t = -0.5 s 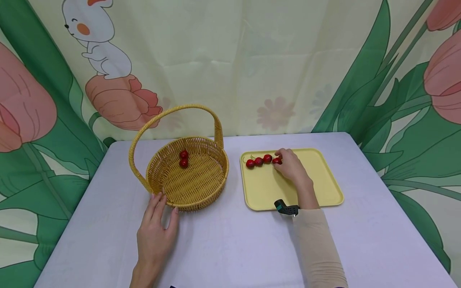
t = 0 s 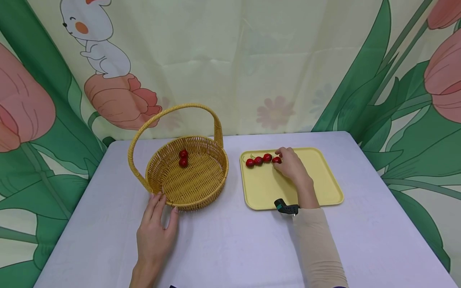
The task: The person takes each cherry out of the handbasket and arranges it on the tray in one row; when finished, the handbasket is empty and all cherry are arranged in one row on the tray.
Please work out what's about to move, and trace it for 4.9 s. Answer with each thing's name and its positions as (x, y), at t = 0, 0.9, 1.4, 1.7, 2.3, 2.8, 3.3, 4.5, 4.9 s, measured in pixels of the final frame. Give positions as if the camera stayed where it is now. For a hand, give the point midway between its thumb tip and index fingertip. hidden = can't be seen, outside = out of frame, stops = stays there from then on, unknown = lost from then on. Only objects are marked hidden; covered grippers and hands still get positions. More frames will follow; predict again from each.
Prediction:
red cherry: (183, 162) (183, 162) (183, 162) (183, 162) (183, 163) (175, 168) (166, 171) (180, 178) (190, 168)
right hand: (278, 159) (252, 145) (217, 146) (197, 152) (183, 165) (180, 171) (177, 177) (179, 182) (189, 170)

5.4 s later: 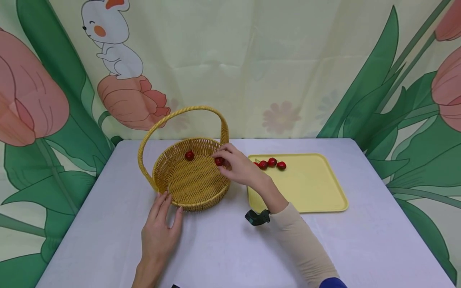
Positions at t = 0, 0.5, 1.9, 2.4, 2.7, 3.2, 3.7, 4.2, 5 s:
red cherry: (219, 161) (246, 156) (291, 163) stops
right hand: (218, 163) (245, 158) (292, 162) (295, 154) (288, 148) (268, 142) (246, 141) (233, 145) (212, 150)

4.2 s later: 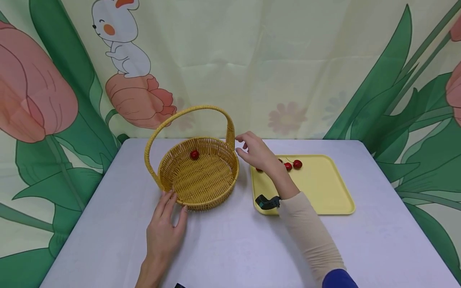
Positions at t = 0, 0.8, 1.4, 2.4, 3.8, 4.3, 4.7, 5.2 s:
red cherry: (194, 154) (194, 154) (194, 154) (192, 154) (191, 155) (183, 157) (179, 171) (175, 185)
right hand: (239, 145) (218, 150) (203, 160) (194, 166) (194, 164) (193, 166) (188, 171) (185, 188)

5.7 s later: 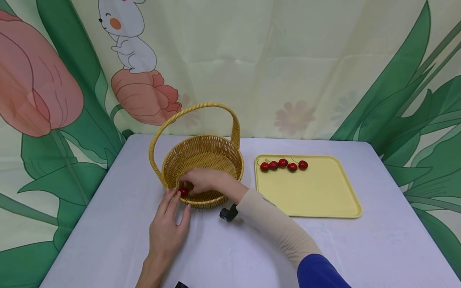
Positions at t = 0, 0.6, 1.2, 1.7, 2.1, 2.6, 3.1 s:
red cherry: (184, 192) (187, 183) (206, 169) (240, 158) (275, 153) (311, 155) (315, 163)
right hand: (186, 193) (188, 186) (204, 171) (240, 160) (275, 156) (312, 156) (318, 163)

